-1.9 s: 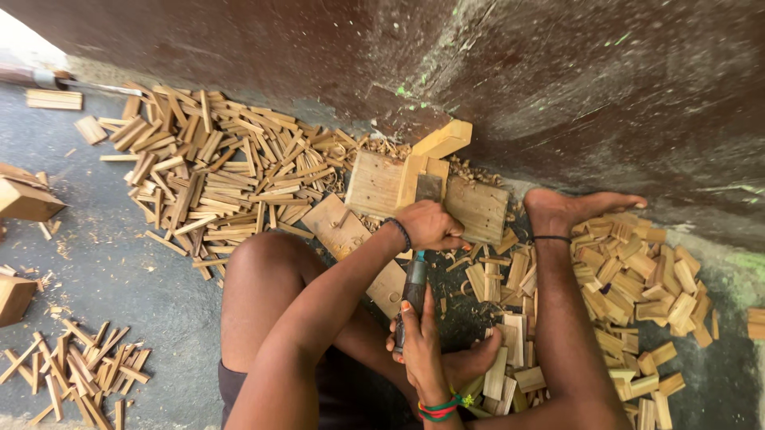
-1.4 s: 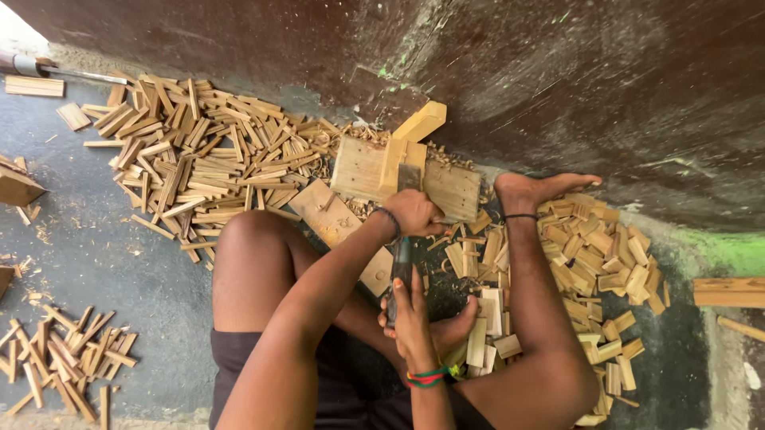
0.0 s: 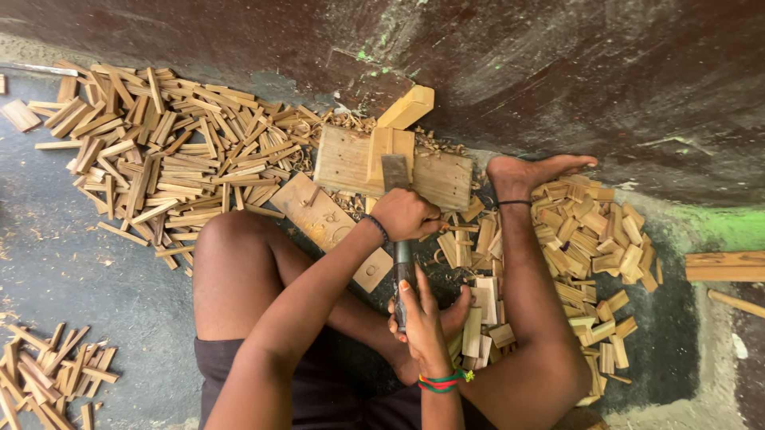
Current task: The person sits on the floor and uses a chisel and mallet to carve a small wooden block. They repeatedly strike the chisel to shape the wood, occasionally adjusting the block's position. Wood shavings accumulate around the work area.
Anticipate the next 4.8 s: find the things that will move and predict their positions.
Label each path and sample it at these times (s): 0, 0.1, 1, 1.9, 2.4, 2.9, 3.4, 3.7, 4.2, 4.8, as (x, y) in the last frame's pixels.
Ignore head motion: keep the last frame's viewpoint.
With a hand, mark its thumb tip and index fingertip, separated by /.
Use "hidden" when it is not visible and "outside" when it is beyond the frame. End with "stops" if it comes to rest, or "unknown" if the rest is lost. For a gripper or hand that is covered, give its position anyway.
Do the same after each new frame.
chisel with teal blade and dark handle: (402, 242) (404, 242) (396, 223) (443, 240) (412, 253) (417, 258) (421, 265) (414, 259) (414, 258) (409, 254)
left hand: (445, 227)/(427, 224) (442, 226)/(422, 225) (435, 209)/(421, 208) (371, 176)/(364, 150) (384, 174)/(382, 150) (383, 166)/(375, 146) (414, 196)/(402, 154) (458, 255)/(449, 236) (456, 242)/(433, 235) (452, 233)/(416, 228)
right hand: (405, 284)/(410, 263) (406, 284)/(412, 263) (391, 260)/(390, 251) (434, 272)/(431, 268) (402, 294)/(413, 277) (410, 299)/(422, 280) (427, 309)/(434, 282) (423, 304)/(428, 278) (425, 304)/(430, 276) (411, 302)/(426, 272)

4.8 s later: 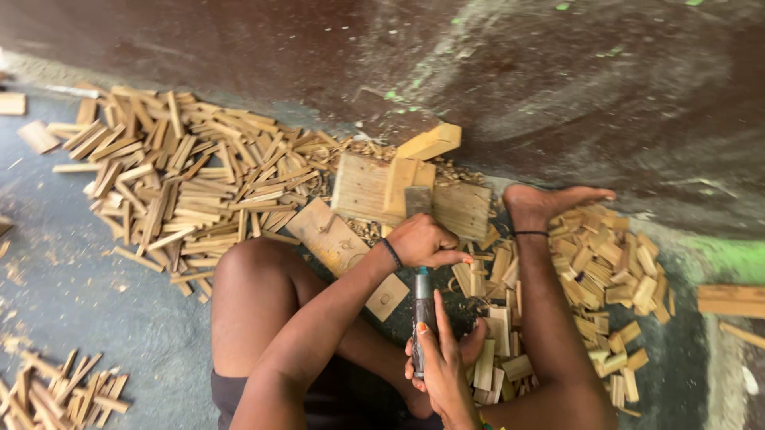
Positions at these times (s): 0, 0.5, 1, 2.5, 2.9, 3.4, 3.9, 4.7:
chisel with teal blade and dark handle: (422, 278) (412, 256) (437, 254) (427, 279) (429, 281) (425, 279) (417, 276) (411, 268)
left hand: (467, 261)/(430, 253) (460, 249)/(435, 236) (480, 251)/(459, 238) (466, 262)/(448, 256) (467, 265)/(449, 258) (462, 260)/(438, 255) (456, 261)/(436, 252) (450, 257)/(426, 246)
right hand: (423, 327)/(437, 295) (405, 298)/(420, 272) (441, 296)/(445, 270) (438, 325)/(441, 296) (441, 326)/(442, 298) (435, 324)/(439, 296) (423, 321)/(432, 292) (408, 313)/(423, 286)

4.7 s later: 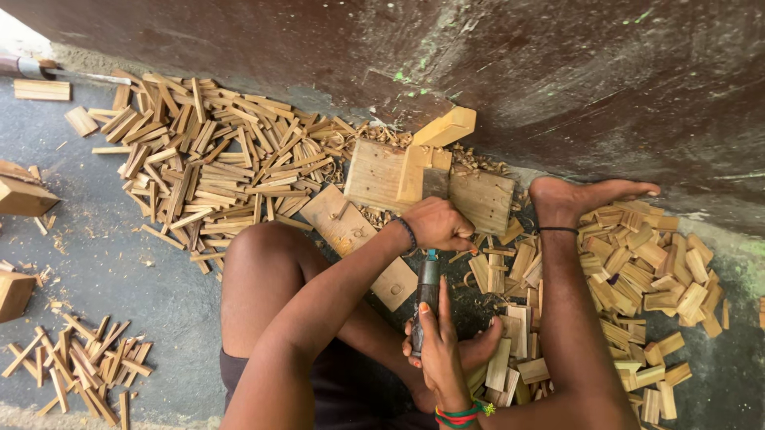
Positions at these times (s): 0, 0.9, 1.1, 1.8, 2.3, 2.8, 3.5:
chisel with teal blade and dark handle: (430, 259) (447, 230) (482, 246) (441, 260) (458, 273) (440, 270) (429, 268)
left hand: (472, 250)/(447, 237) (451, 207)/(443, 192) (426, 197)/(417, 160) (423, 193)/(421, 155) (418, 182)/(410, 154) (489, 261)/(487, 234) (466, 252)/(467, 237)
right hand: (425, 305)/(443, 278) (449, 272)/(455, 248) (474, 285)/(483, 263) (433, 302)/(450, 279) (449, 312)/(463, 291) (440, 322)/(452, 292) (432, 316)/(439, 287)

